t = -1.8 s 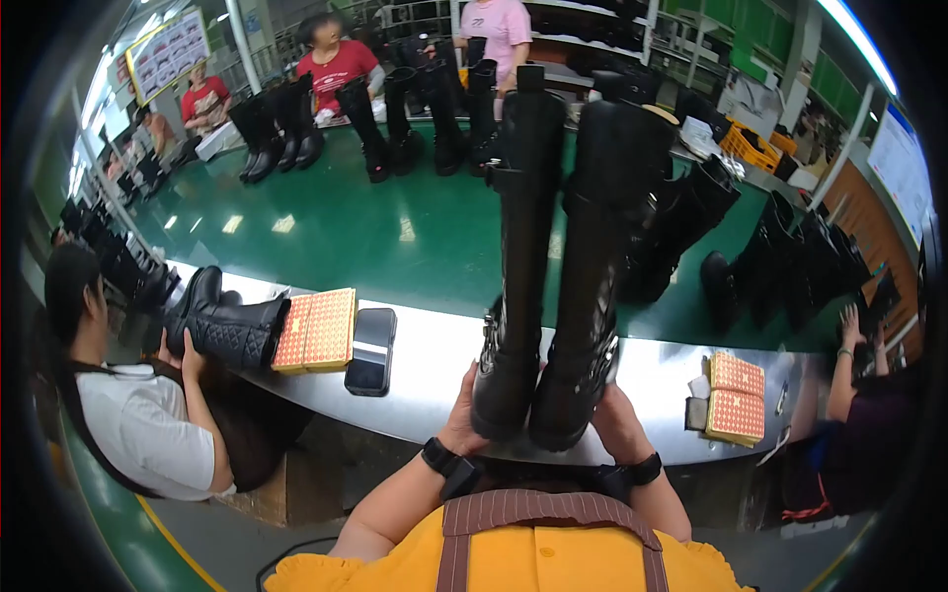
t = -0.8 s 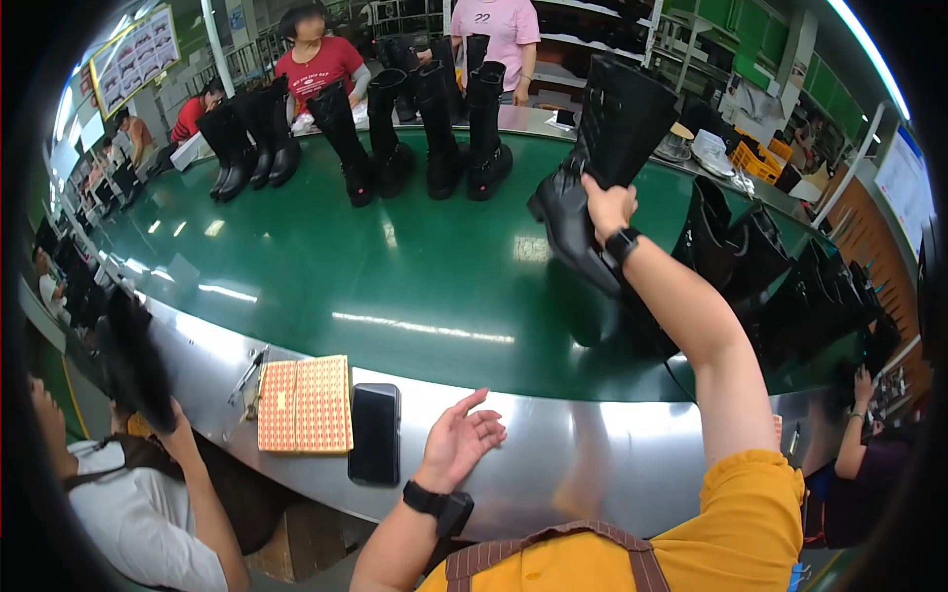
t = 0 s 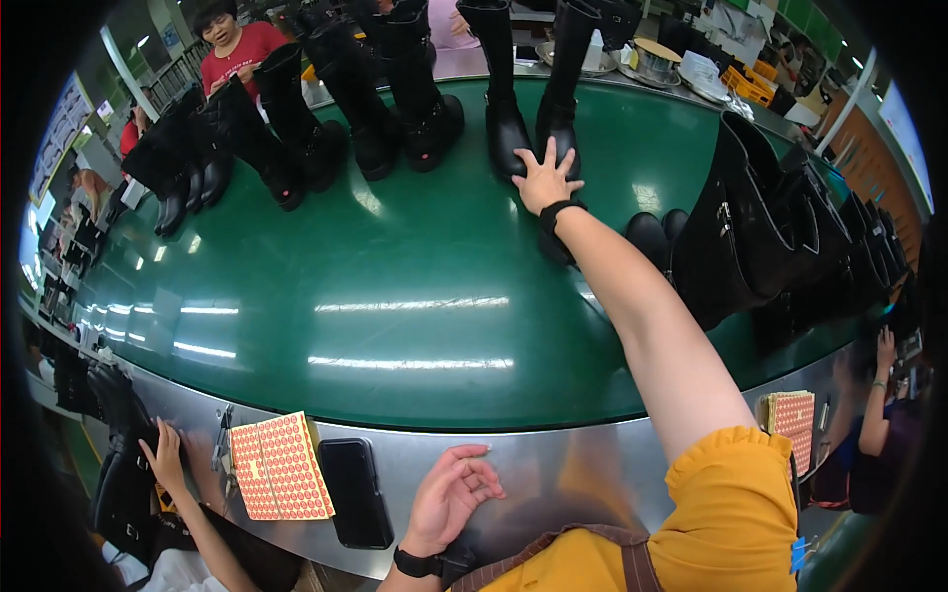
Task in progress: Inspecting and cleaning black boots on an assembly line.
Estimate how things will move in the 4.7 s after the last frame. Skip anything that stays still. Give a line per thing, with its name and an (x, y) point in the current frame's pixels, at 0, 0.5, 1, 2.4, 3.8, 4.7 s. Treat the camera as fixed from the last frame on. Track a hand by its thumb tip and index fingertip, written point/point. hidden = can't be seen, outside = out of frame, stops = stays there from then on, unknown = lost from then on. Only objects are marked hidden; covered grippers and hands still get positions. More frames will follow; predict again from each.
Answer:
tall black boot: (563, 96) (560, 103) (560, 103) (554, 134) (613, 477) (604, 537)
small brown cleaning pad: (752, 471) (752, 471) (752, 471) (752, 471) (750, 461) outside
left hand: (459, 464)/(482, 451) (456, 448)/(482, 439) (458, 436)/(482, 427) (551, 208)/(542, 228) (525, 494)/(590, 477) (518, 537)/(570, 542)
right hand: (517, 180)/(518, 155) (470, 366)/(472, 331) (681, 537)/(690, 519) (674, 506)/(686, 520) (742, 471)/(759, 465) outside

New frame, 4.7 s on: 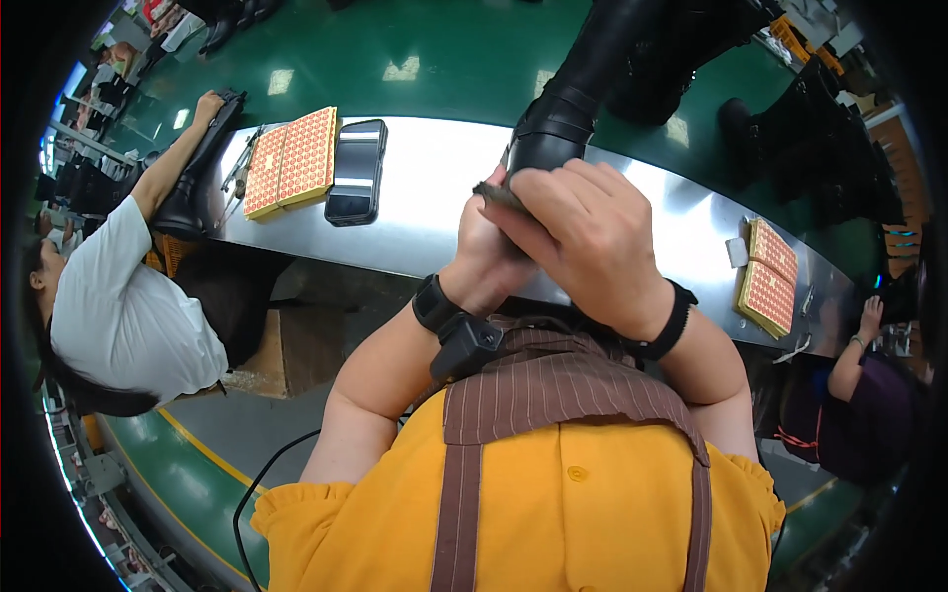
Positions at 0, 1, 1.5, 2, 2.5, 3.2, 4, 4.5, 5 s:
tall black boot: (575, 92) (472, 68) (432, 63) (473, 71) (523, 43) outside outside outside outside
small brown cleaning pad: (501, 195) (503, 199) (601, 236) (650, 191) (709, 252) (708, 283) (715, 304) (715, 302) (712, 290)
left hand: (500, 165)/(548, 157) (442, 140)/(486, 119) (408, 139)/(432, 105) (463, 150)/(518, 137) (451, 145)/(494, 146) (504, 16)/(508, 24) outside outside/(488, 0) (504, 21)/(500, 35)
right hand: (513, 226)/(529, 205) (514, 211)/(532, 192) (577, 226)/(604, 227) (638, 187)/(651, 190) (707, 249)/(721, 249) (707, 280)/(720, 284) (711, 297)/(720, 301) (713, 293)/(723, 296) (711, 286)/(722, 290)

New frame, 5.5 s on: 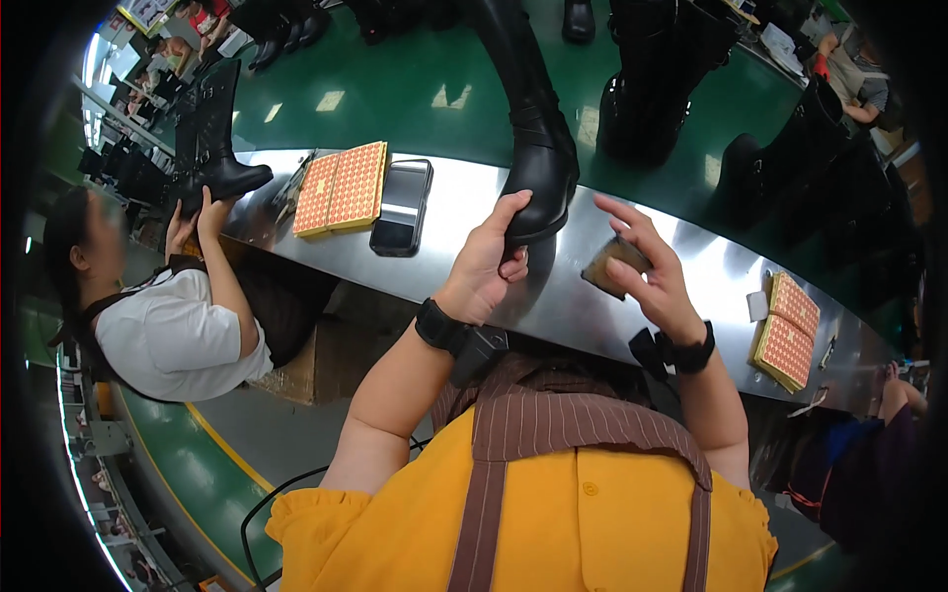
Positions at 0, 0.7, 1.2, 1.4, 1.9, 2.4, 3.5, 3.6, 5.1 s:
tall black boot: (533, 118) (553, 137) (542, 151) (551, 155) (554, 168) (544, 169) (516, 126) (515, 123) outside
small brown cleaning pad: (613, 266) (629, 178) (632, 227) (581, 223) (603, 238) (644, 241) (722, 324) (723, 325) (711, 343)
left hand: (524, 195)/(521, 219) (519, 180)/(574, 185) (505, 187)/(569, 193) (508, 192)/(569, 192) (510, 196)/(571, 202) (497, 197)/(566, 200) (482, 203)/(511, 207) (488, 206)/(508, 210) (529, 38)/(526, 42)
right hand: (607, 268)/(616, 251) (622, 174)/(622, 167) (609, 234)/(627, 215) (583, 238)/(595, 218) (606, 243)/(618, 228) (625, 236)/(644, 227) (722, 317)/(732, 324) (723, 318)/(731, 326) (710, 341)/(718, 347)

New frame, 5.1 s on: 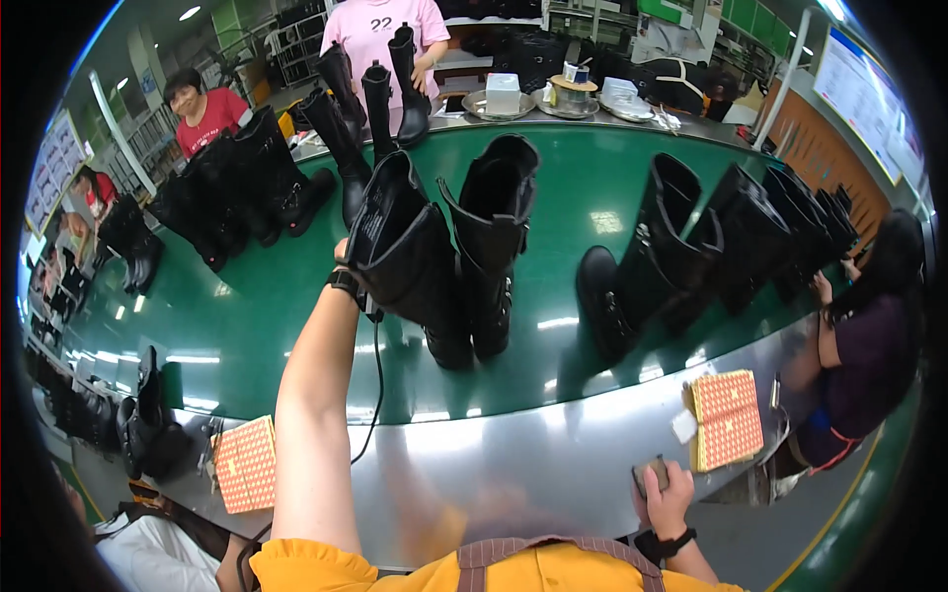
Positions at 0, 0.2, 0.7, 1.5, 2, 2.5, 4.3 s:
quilted black buckled boot: (419, 266) (419, 266) (419, 266) (419, 266) (419, 266) (419, 266) (363, 487)
quilted black buckled boot: (492, 244) (492, 244) (492, 244) (492, 244) (492, 244) (492, 244) (667, 392)
left hand: (370, 229)/(369, 231) (375, 249)/(376, 250) (459, 505)/(448, 485) (471, 514)/(454, 490) (469, 515)/(454, 492) (471, 523)/(454, 497) (461, 524)/(388, 559)
right hand: (649, 472)/(659, 471) (658, 462)/(662, 460) (640, 488)/(650, 479) (618, 476)/(635, 486) (621, 472)/(635, 480) (619, 476)/(634, 487) (632, 449)/(635, 432)

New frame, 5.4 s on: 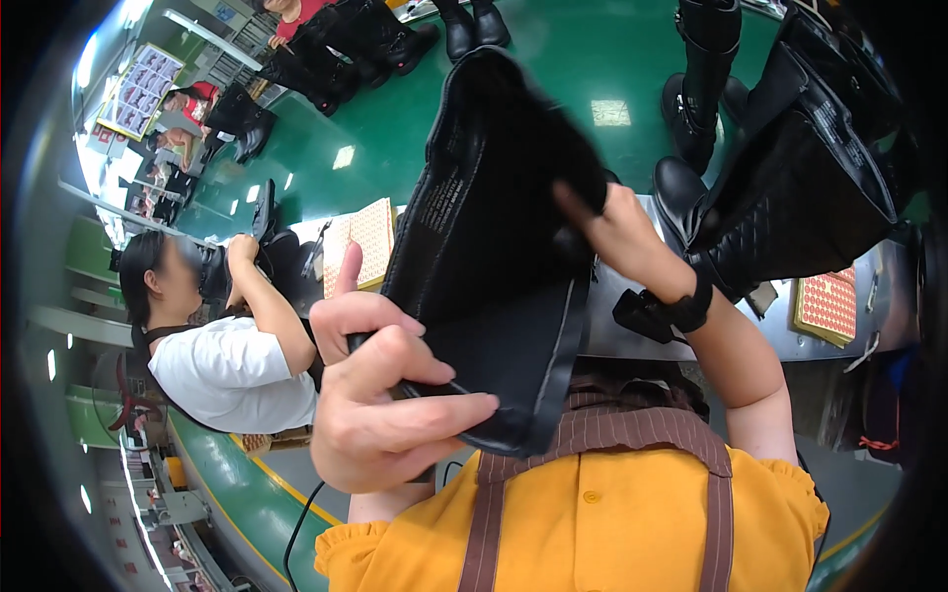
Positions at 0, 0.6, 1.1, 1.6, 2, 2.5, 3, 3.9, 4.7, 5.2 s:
quilted black buckled boot: (496, 252) (609, 145) (530, 171) (502, 190) (491, 184) (494, 176) (525, 163) (493, 182) (548, 199) (509, 232)
left hand: (468, 444)/(483, 401) (569, 395)/(531, 373) (558, 253)/(464, 210) (578, 305)/(548, 266) (569, 301)/(551, 275) (570, 296)/(525, 251) (495, 159)/(503, 99) (588, 289)/(571, 260) (485, 272)/(489, 250) (458, 282)/(462, 257)
right hand: (553, 194)/(555, 162) (638, 159)/(610, 169) (611, 208)/(606, 181) (584, 280)/(592, 273) (581, 266)/(587, 287) (561, 182)/(576, 222) (554, 227)/(560, 253) (615, 158)/(598, 197) (587, 181)/(579, 177) (600, 186)/(582, 197)

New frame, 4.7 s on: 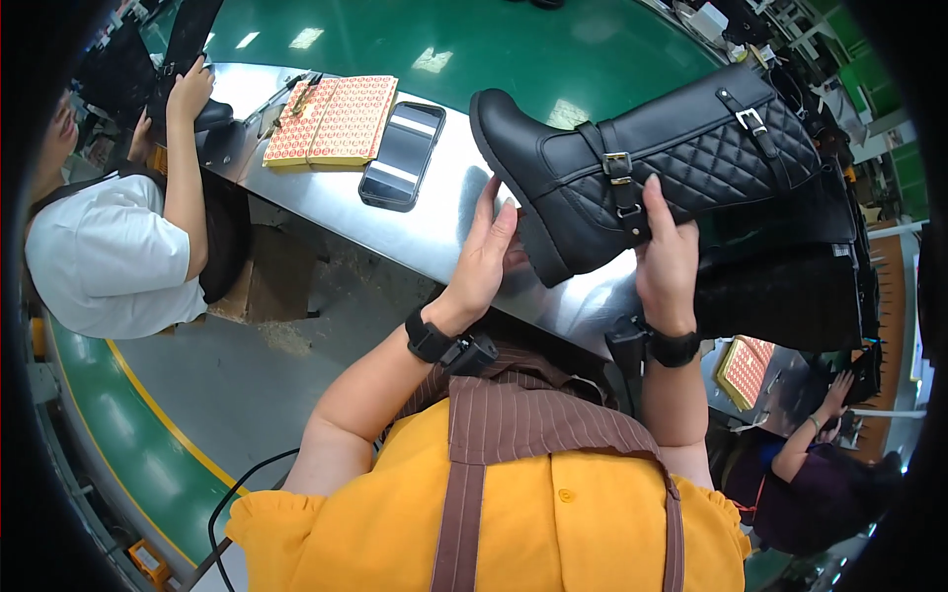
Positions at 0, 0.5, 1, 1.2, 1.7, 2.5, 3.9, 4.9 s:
quilted black buckled boot: (637, 175) (625, 187) (614, 203) (616, 200) (621, 198) (516, 81) (609, 130) (640, 151)
left hand: (506, 203)/(492, 183) (509, 201)/(485, 176) (493, 181)/(494, 179) (513, 194)/(481, 180) (556, 265)/(490, 167) (440, 160)/(491, 162) (521, 153)/(530, 144) (511, 190)/(539, 162)
right hand: (655, 179)/(641, 170) (672, 191)/(646, 189) (658, 205)/(630, 208) (647, 201)/(619, 205) (635, 199)/(615, 206) (670, 390)/(662, 383) (734, 326)/(749, 326) (635, 267)/(682, 233)

